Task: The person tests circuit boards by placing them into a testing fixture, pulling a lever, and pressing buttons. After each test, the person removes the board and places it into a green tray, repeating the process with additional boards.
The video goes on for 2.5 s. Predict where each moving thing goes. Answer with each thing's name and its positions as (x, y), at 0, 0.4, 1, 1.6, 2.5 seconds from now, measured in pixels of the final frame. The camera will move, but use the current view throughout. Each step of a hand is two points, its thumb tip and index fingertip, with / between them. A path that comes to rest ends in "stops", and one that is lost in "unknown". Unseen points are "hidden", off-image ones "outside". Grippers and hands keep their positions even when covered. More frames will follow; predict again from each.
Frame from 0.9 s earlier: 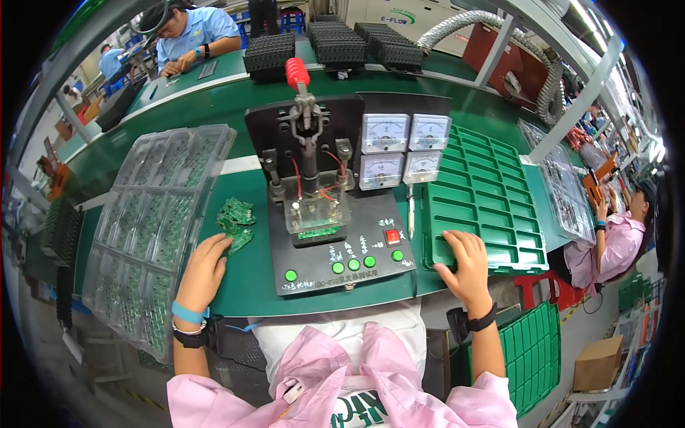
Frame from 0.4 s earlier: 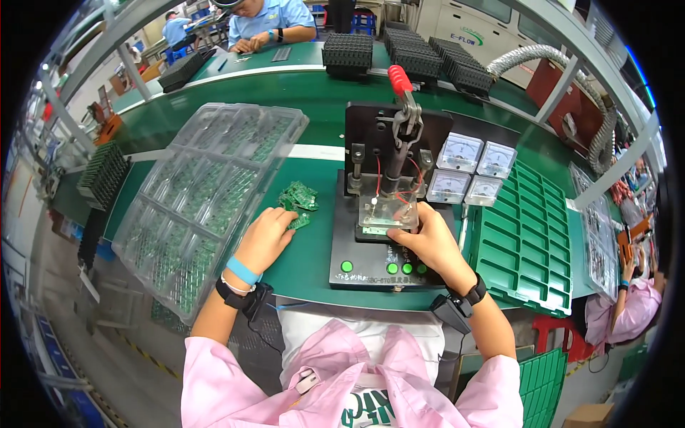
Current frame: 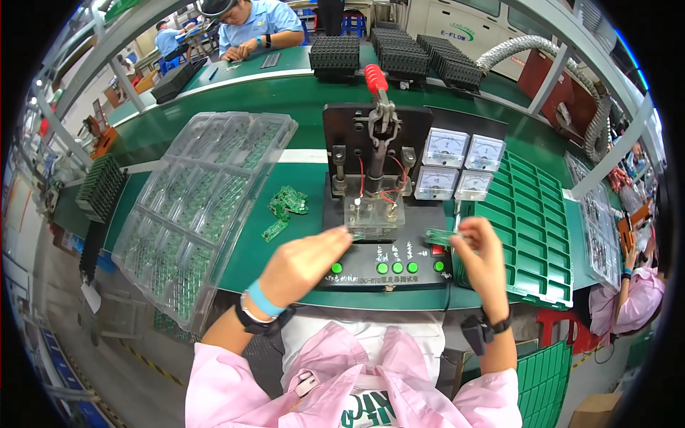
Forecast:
small green circuit board: (442, 236) (498, 278) (487, 272) stops
small green circuit board: (329, 230) (378, 234) (368, 233) stops
red-handled clamp lever: (376, 79) (376, 79) (376, 79) (358, 193) (360, 198)
left hand: (331, 253)/(343, 238) (373, 267)/(375, 231) (390, 315)/(387, 255) (333, 250)/(341, 212) (338, 277)/(338, 219)
right hand: (452, 239)/(460, 231) (506, 283)/(509, 279) (490, 279)/(494, 274) (407, 291)/(412, 271) (375, 243)/(387, 187)

